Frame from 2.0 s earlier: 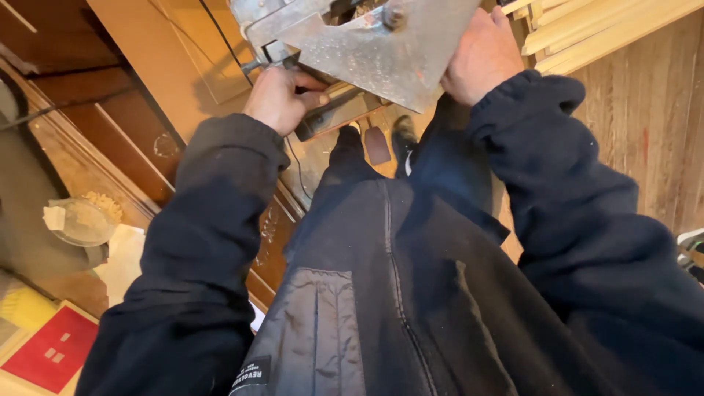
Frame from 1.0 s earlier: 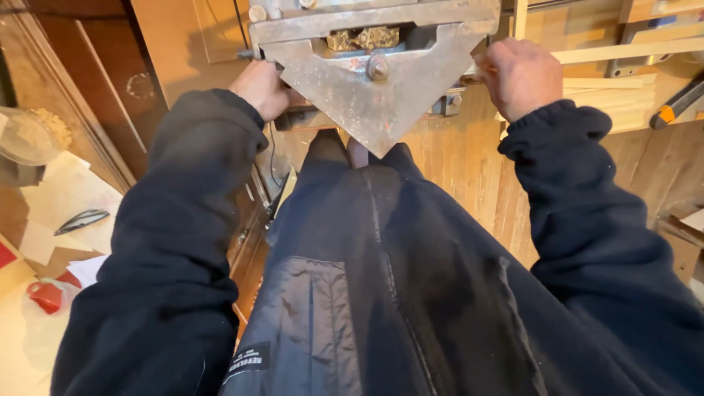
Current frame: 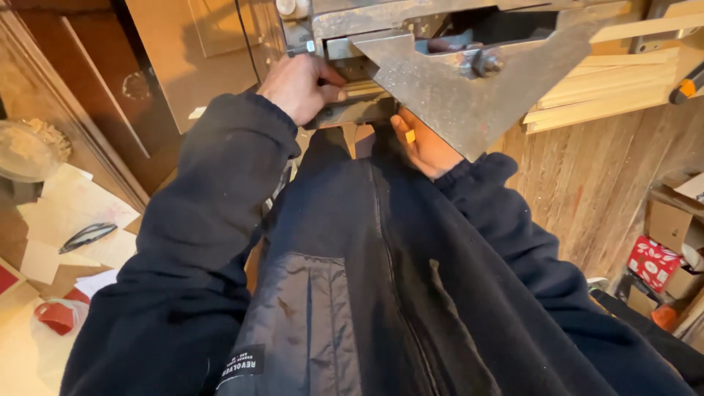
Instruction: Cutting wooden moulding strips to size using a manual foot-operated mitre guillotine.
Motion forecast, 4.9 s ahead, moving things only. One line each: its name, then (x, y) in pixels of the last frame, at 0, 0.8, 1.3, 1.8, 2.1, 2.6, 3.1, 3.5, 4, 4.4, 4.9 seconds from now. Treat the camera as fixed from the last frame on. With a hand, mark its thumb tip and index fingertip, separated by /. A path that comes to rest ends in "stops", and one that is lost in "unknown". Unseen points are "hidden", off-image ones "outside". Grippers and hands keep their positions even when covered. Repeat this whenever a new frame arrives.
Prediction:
short wooden moulding strip: (361, 88) (357, 88) (356, 88) (354, 87) (355, 85) (325, 92) (293, 99) (264, 106) (276, 115) (266, 106) (287, 118)
small wooden stick: (410, 136) hidden hidden hidden (391, 168) (366, 146) (358, 139) (348, 139) (339, 141) (334, 139) (348, 147)
left hand: (339, 94)/(337, 81) (343, 93)/(339, 80) (343, 93)/(339, 81) (345, 91)/(343, 79) (345, 88)/(345, 80) (346, 89)/(341, 77) (350, 89)/(344, 80) (173, 140)/(156, 125) unknown
right hand: (398, 118)/(404, 126) (412, 123)/(399, 105) (408, 133)/(405, 121) (407, 149)/(409, 146) (384, 149)/(380, 113) (360, 132)/(362, 78) (353, 129)/(355, 84) (345, 133)/(339, 100) (343, 137)/(340, 113) (338, 140)/(331, 111) (354, 151)/(348, 106)

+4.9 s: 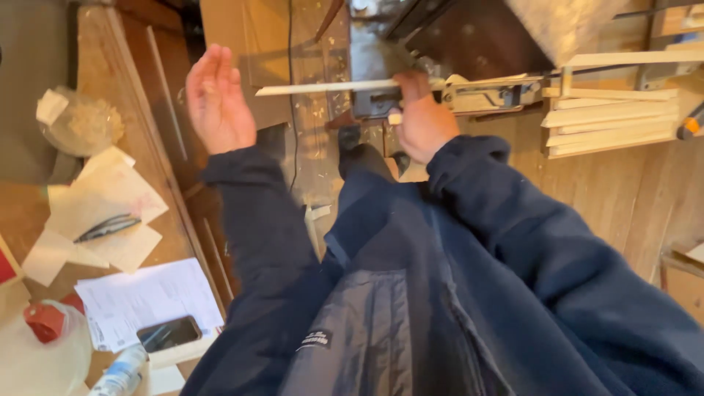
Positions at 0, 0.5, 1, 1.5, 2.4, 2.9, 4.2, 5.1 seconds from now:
short wooden moulding strip: (343, 86) (387, 79) stops
left hand: (205, 87)/(196, 63) (354, 81)/(339, 91) (351, 88)/(343, 96) (352, 83)/(346, 90) (348, 85)/(339, 98) stops
right hand: (400, 122)/(400, 77) (391, 106)/(399, 67) (393, 99)/(402, 69) (397, 91)/(403, 67) (391, 101)/(403, 66) stops

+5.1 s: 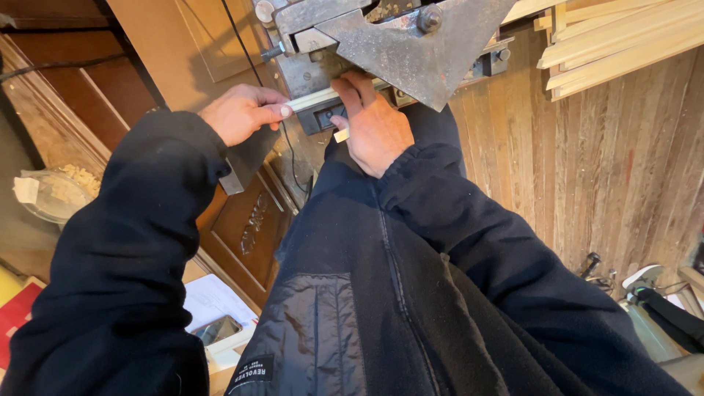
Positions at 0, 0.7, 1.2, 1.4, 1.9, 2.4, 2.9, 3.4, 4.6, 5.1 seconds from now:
short wooden moulding strip: (326, 97) (326, 98) (327, 92) (320, 97) (329, 94) (167, 181) (226, 191) (376, 209) (569, 135) (605, 122)
small wooden stick: (341, 135) (342, 137) (345, 130) (341, 133) (341, 128) (333, 126) (328, 132) (384, 227) (699, 38) outside
left hand: (286, 111)/(286, 114) (288, 109)/(285, 117) (292, 111)/(280, 124) (291, 110)/(287, 119) (286, 104)/(281, 116) (159, 210)/(203, 203) (219, 204)/(254, 200) (341, 236)/(359, 236) (553, 166)/(541, 152) (581, 150)/(569, 132)
right hand: (335, 124)/(338, 82) (336, 123)/(339, 81) (337, 122)/(339, 82) (338, 121)/(340, 83) (340, 112)/(339, 77) (350, 126)/(335, 97) (342, 126)/(335, 112) (371, 235)/(358, 213) (689, 32)/(679, 59) outside

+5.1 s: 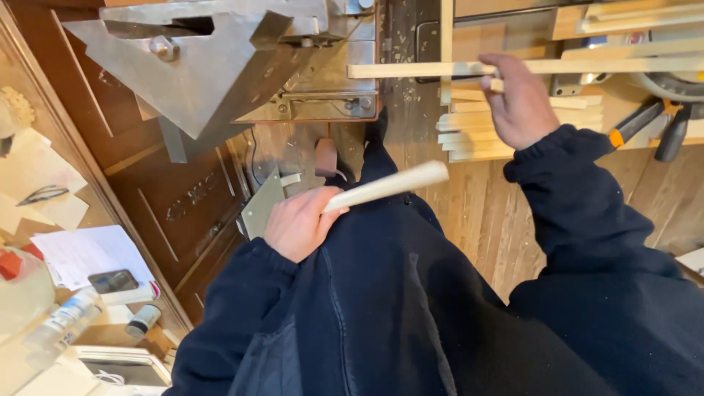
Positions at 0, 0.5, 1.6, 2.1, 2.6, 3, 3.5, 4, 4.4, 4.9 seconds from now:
short wooden moulding strip: (368, 192) (364, 233) (289, 241) (315, 204) (374, 136) (374, 132) (364, 113) (338, 106) (353, 101) (362, 106)
long wooden moulding strip: (550, 67) (550, 67) (497, 85) (488, 69) (471, 63) (465, 68) (468, 88) (452, 97) (484, 62) (522, 59)
small wooden stick: (496, 85) (366, 176) (363, 72) (356, 73) (369, 85) (380, 95) (365, 98) hidden hidden hidden
left hand: (341, 209)/(339, 192) (341, 216)/(349, 209) (265, 225)/(267, 218) (288, 190)/(291, 182) (338, 133)/(345, 102) (338, 125)/(343, 97) (323, 115)/(320, 106) (294, 112)/(298, 95) (316, 118)/(319, 110) (322, 130)/(314, 111)
right hand: (483, 81)/(481, 66) (348, 188)/(326, 180) (364, 72)/(370, 68) (357, 70)/(359, 63) (351, 76)/(350, 63) (370, 85)/(351, 70) (345, 108)/(332, 82) (351, 111)/(335, 96) (355, 103)/(364, 92) (400, 99)/(407, 99)

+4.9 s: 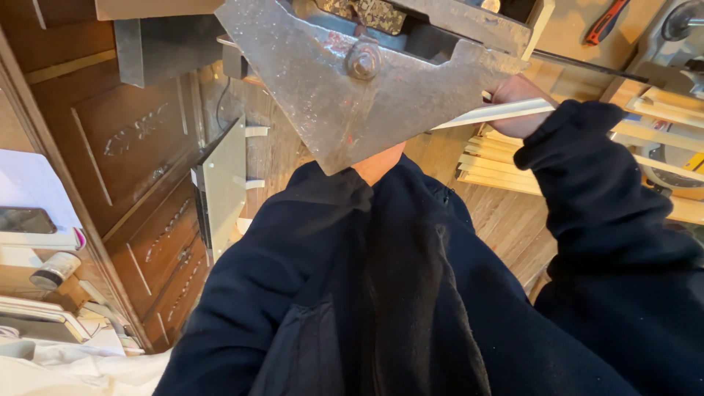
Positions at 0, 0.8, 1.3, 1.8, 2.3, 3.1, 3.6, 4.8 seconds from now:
short wooden moulding strip: (468, 118) (504, 100) (507, 92) (515, 86) (522, 81) (433, 118) (428, 117) (434, 117)
long wooden moulding strip: (649, 134) (660, 138) (664, 115) (616, 104) (647, 150) (669, 155) (664, 155) (665, 160)
left hand: (407, 126)/(404, 100) (407, 126)/(404, 98) (383, 131)/(380, 105) (404, 123)/(400, 95) (400, 118)/(395, 90) (396, 128)/(401, 102) (397, 122)/(403, 105) (400, 124)/(406, 98)
right hand: (480, 113)/(487, 115) (474, 116)/(464, 104) (467, 113)/(459, 106) (459, 112)/(453, 111) (446, 105)/(441, 109) (448, 105)/(444, 112) (446, 102)/(434, 96) (448, 108)/(430, 102)

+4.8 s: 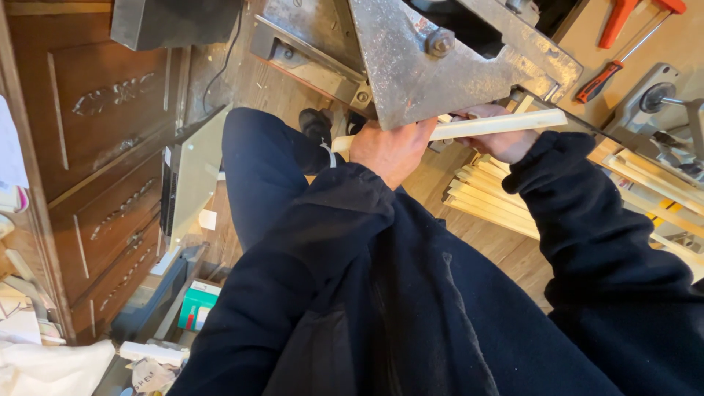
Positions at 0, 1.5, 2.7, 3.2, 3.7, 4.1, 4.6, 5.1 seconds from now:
short wooden moulding strip: (451, 130) (451, 131) (482, 214) (401, 253) (285, 248) (168, 65) (226, 81) (197, 63)
long wooden moulding strip: (649, 209) (681, 252) (542, 245) (438, 278) (358, 295) (366, 285) (375, 270) (420, 269)
small wooden stick: hidden hidden (493, 218) (410, 255) (353, 268) (343, 273) (340, 258) (367, 241)
small wood offcut: hidden hidden hidden hidden hidden (178, 178) (239, 159) (233, 133)
left hand: (417, 130)/(429, 106) (418, 132)/(429, 110) (452, 185)/(459, 176) (386, 221)/(393, 214) (267, 208)/(270, 202) (204, 145)/(232, 124) (261, 186)/(279, 158) (273, 154)/(252, 145)
right hand: (460, 128)/(443, 119) (459, 128)/(436, 112) (500, 201)/(490, 169) (419, 229)/(424, 211) (368, 254)/(357, 229) (351, 248)/(342, 229) (344, 238)/(330, 212) (360, 223)/(352, 196)

